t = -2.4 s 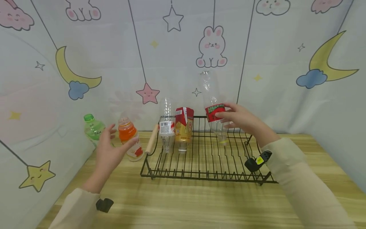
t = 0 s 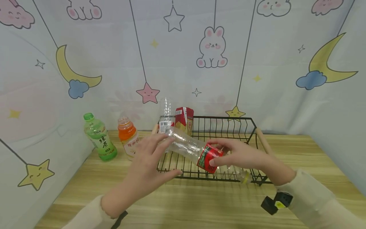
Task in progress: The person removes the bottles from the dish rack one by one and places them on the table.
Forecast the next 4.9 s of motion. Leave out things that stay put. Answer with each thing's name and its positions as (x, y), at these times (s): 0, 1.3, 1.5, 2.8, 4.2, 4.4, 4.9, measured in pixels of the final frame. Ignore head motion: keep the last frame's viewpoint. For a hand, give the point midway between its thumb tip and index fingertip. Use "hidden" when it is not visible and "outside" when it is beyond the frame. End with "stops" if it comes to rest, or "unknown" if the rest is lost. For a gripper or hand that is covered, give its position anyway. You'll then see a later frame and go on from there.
clear cola bottle with red label: (206, 155) (203, 173) (203, 173) (201, 175) (195, 168) (193, 166) (181, 158)
left hand: (175, 155) (186, 167) (186, 168) (185, 170) (179, 165) (176, 164) (166, 160)
right hand: (205, 151) (200, 165) (199, 166) (198, 167) (197, 139) (197, 135) (195, 124)

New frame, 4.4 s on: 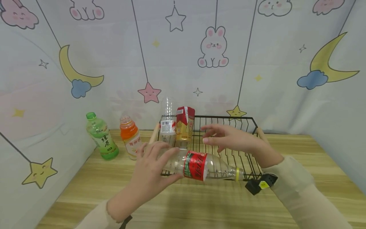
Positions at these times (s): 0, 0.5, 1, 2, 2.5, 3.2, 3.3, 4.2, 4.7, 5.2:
clear cola bottle with red label: (194, 165) (182, 156) (167, 152) (138, 141) (126, 142) (114, 145) (112, 145) (105, 148) stops
left hand: (178, 162) (168, 158) (156, 157) (133, 148) (123, 149) (114, 152) (112, 152) (108, 154) stops
right hand: (198, 134) (197, 123) (193, 117) (190, 110) (191, 111) (189, 116) (189, 116) (187, 121) stops

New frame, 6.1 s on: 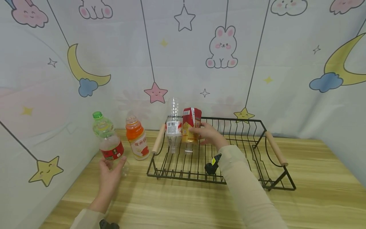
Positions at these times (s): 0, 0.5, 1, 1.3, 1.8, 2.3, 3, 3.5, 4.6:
red and yellow iced tea bottle: (190, 129) (191, 128) (194, 124) (198, 120) (203, 117) (205, 117) (208, 123) (205, 134) (204, 160)
left hand: (114, 155) (113, 156) (111, 154) (109, 152) (105, 149) (103, 144) (108, 139) (129, 143) (155, 158)
right hand: (191, 127) (190, 127) (194, 121) (198, 119) (202, 115) (205, 114) (207, 118) (206, 129) (202, 152)

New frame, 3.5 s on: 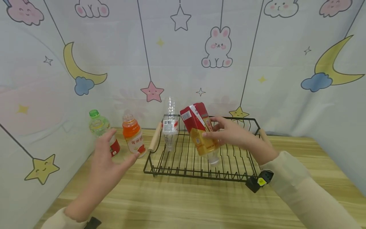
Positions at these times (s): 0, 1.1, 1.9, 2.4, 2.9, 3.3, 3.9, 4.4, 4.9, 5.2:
red and yellow iced tea bottle: (201, 132) (199, 157) (198, 170) (196, 175) (194, 179) (193, 181) (191, 183) (190, 185) (189, 184) (185, 180)
left hand: (126, 141) (151, 155) (169, 165) (177, 172) (183, 178) (184, 178) (184, 180) (182, 179) (180, 179) (177, 176)
right hand: (201, 127) (197, 150) (195, 160) (192, 165) (189, 167) (187, 169) (184, 171) (182, 171) (182, 169) (182, 160)

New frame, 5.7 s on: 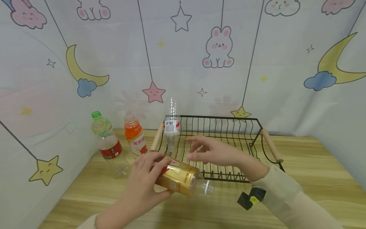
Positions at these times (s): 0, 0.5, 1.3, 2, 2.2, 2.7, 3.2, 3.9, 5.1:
red and yellow iced tea bottle: (178, 177) (164, 174) (127, 170) (100, 167) (93, 166) (85, 165) (86, 166) (90, 167) (93, 169)
left hand: (170, 175) (157, 173) (125, 171) (100, 168) (94, 166) (87, 165) (86, 165) (90, 166) (94, 168)
right hand: (183, 147) (181, 131) (181, 118) (182, 111) (181, 110) (179, 114) (177, 118) (177, 123) (172, 127)

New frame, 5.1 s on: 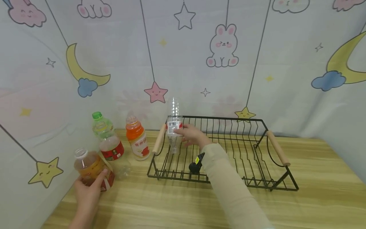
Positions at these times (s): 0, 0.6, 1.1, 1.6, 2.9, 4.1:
clear water bottle with white label: (174, 126) (181, 115) (187, 108) (193, 108) (198, 145) (196, 174)
left hand: (95, 170) (94, 169) (81, 164) (78, 156) (155, 160) (191, 171)
right hand: (174, 128) (181, 119) (188, 111) (196, 111) (206, 147) (204, 170)

